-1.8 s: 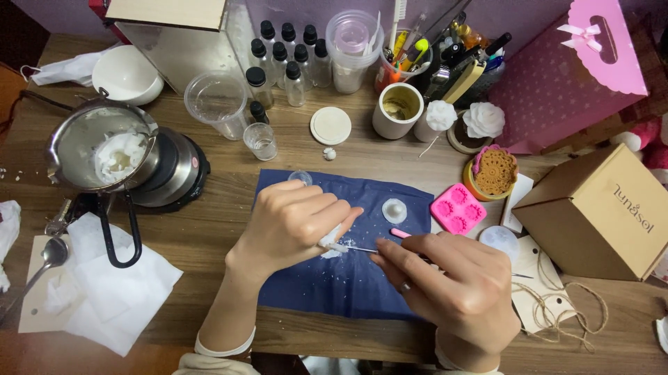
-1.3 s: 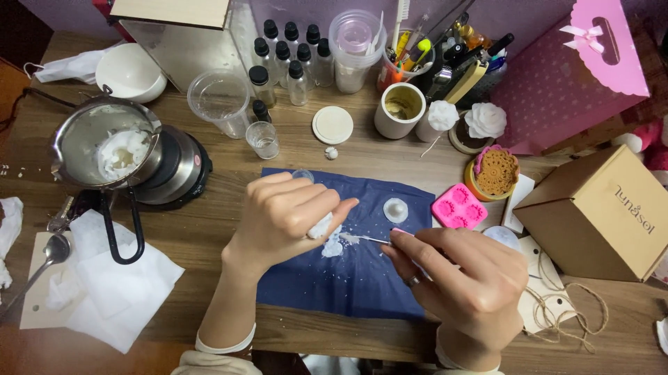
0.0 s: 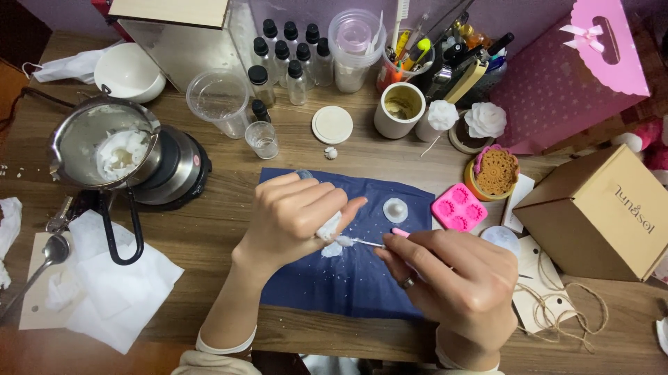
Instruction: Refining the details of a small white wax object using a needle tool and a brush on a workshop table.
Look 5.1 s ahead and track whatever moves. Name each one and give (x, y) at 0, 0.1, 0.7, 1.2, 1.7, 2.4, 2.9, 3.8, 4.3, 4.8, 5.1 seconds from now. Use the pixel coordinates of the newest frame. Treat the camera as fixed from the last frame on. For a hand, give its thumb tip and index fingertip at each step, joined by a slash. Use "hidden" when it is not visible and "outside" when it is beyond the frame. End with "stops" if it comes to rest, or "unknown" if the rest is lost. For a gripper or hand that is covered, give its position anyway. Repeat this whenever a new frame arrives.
small white wax piece: (329, 226) (332, 222) (339, 231) (335, 236) (334, 234) (277, 210) (282, 204) (314, 226) (312, 226) (316, 229) (317, 230)
metal needle tool: (380, 246) (381, 239) (366, 231) (368, 243) (379, 241) (411, 224) (368, 216) (363, 231) stops
left hand: (362, 192)/(326, 218) (361, 196)/(330, 214) (364, 201)/(340, 217) (364, 201)/(334, 220) (362, 196)/(333, 220) (322, 180)/(309, 179) (313, 183)/(307, 185) (342, 219)/(349, 214) (340, 220)/(349, 214) (344, 223)/(350, 220) (344, 223)/(350, 222)
right hand: (378, 249)/(390, 241) (382, 242)/(394, 237) (365, 229)/(373, 228) (367, 244)/(382, 242) (380, 241)/(397, 241) (413, 223)/(413, 224) (372, 221)/(368, 221) (369, 234)/(369, 234) stops

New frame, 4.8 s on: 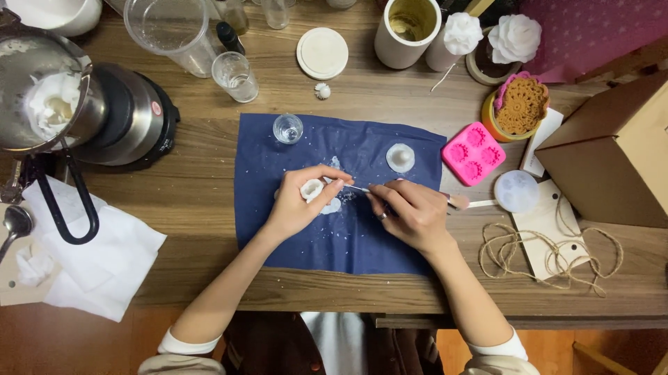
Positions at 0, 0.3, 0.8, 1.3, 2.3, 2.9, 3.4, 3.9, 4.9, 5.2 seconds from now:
small white wax piece: (311, 190) (313, 191) (314, 191) (315, 191) (315, 190) (327, 202) (325, 196) (316, 192) (325, 179) (324, 185)
metal needle tool: (365, 190) (367, 189) (369, 187) (371, 187) (381, 181) (377, 177) (374, 178) (376, 182) (388, 179) (383, 177)
left hand: (343, 181)/(350, 178) (344, 181)/(351, 180) (344, 181)/(351, 177) (344, 184)/(352, 180) (344, 185)/(352, 169) (344, 184)/(350, 177) (336, 187)/(339, 187) (325, 182)/(320, 191) (345, 171)/(342, 172) (338, 174)/(343, 164)
right hand: (375, 192)/(373, 192) (377, 190)/(376, 190) (379, 188)/(378, 190) (380, 188)/(380, 189) (389, 184)/(390, 183) (389, 180)/(387, 181) (386, 182)/(384, 182) (384, 190)/(383, 185) (397, 189)/(395, 182) (393, 182)/(389, 181)

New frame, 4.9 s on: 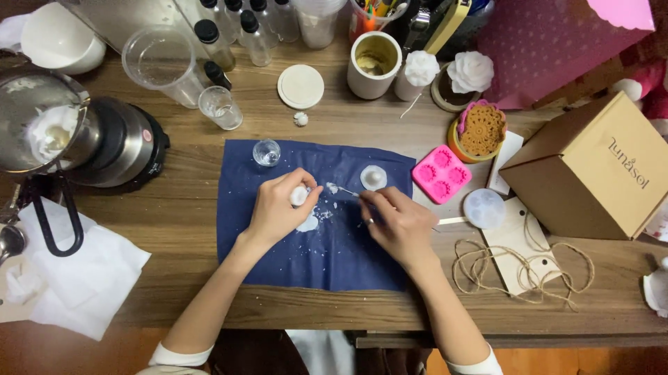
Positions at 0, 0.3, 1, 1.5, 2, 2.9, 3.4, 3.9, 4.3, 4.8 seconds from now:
small white wax piece: (299, 196) (298, 202) (298, 201) (298, 203) (304, 206) (305, 211) hidden hidden hidden (299, 203)
left hand: (318, 189)/(314, 189) (312, 192)/(315, 182) (310, 189)/(316, 188) (316, 195)/(313, 196) (325, 204)/(327, 175) (325, 201)/(335, 180) (324, 197)/(341, 183) (323, 199)/(338, 187) (323, 200)/(335, 190) (319, 197)/(316, 196)
right hand: (365, 204)/(362, 198) (362, 199)/(357, 197) (367, 189)/(359, 189) (358, 196)/(355, 192) (357, 196)/(353, 193) (368, 190)/(362, 190) stops

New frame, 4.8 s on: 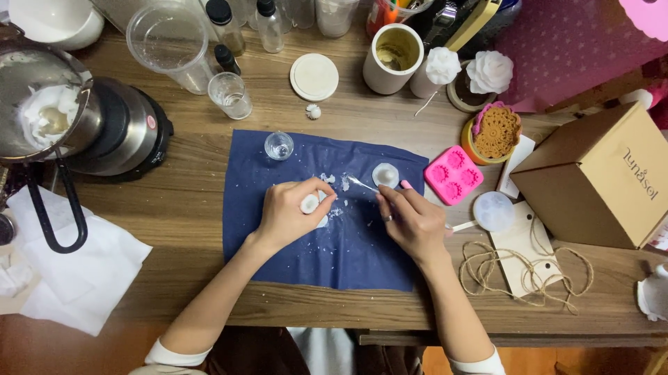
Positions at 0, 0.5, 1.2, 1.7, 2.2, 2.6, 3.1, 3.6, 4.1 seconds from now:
small white wax piece: (310, 203) (311, 204) (312, 213) (322, 223) stops
metal needle tool: (375, 190) (358, 213) (347, 220) (343, 223) (345, 226) (347, 224) (346, 229) stops
left hand: (331, 198)/(329, 197) (335, 208)/(327, 205) (338, 208)/(318, 213) (335, 214)/(325, 218) (329, 208)/(321, 216) (332, 210)/(323, 217) (329, 211)/(323, 220) (331, 213)/(329, 219) (328, 208)/(324, 217)
right hand: (381, 193)/(377, 191) (370, 213)/(367, 213) (364, 228)/(354, 217) (359, 229)/(349, 221) (363, 238)/(355, 227) (363, 235)/(353, 222) (356, 234)/(355, 229) (361, 236)/(354, 225) (350, 233)/(353, 228)

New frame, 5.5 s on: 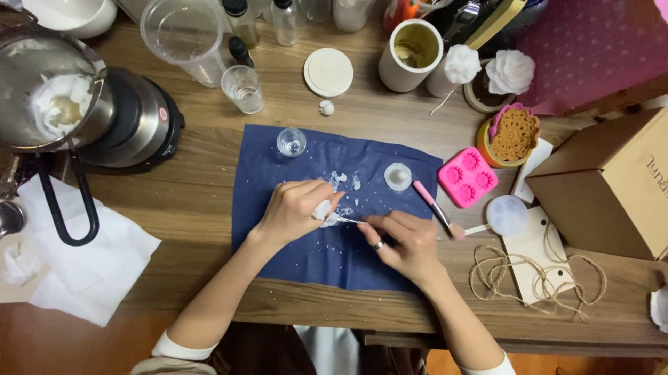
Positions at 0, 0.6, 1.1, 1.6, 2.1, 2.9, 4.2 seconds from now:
small white wax piece: (322, 210) (336, 221) (326, 208) (334, 216) (333, 216) (337, 220) (328, 212)
left hand: (339, 196)/(325, 206) (341, 207)/(340, 212) (339, 203)/(329, 203) (350, 206)/(335, 212) (348, 202)/(332, 210) (352, 205)/(338, 213) (344, 198)/(329, 206)

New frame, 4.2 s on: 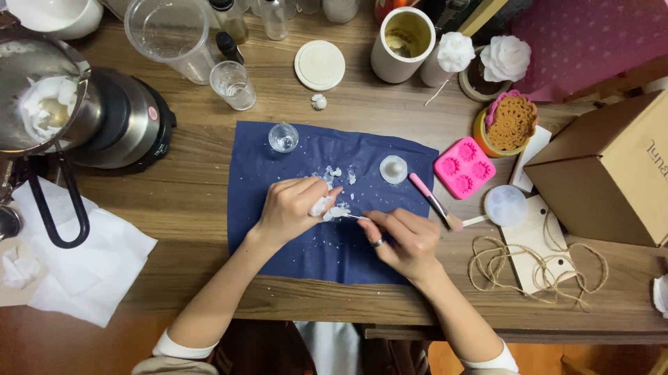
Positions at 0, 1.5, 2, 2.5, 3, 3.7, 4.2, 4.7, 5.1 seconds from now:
small white wax piece: (322, 206) (323, 198) (331, 211) (325, 207) (339, 212) (324, 199) (328, 208) stops
metal needle tool: (363, 218) (361, 216) (355, 218) (370, 210) (361, 213) (374, 207) (355, 214) (365, 208) (358, 213)
left hand: (338, 191)/(323, 200) (341, 190)/(336, 191) (346, 202)/(339, 204) (339, 200)/(334, 203) (349, 210)/(348, 209) (341, 195)/(338, 195) (346, 199)/(330, 205) (338, 198)/(328, 201) (341, 192)/(332, 200)
right hand: (363, 220)/(364, 218) (363, 216)/(365, 214) (359, 220)/(360, 216) (371, 215)/(375, 210) (364, 215)/(368, 212) (378, 209)/(379, 208) (359, 217)/(363, 215) (365, 212)/(371, 212) (360, 215)/(365, 216)

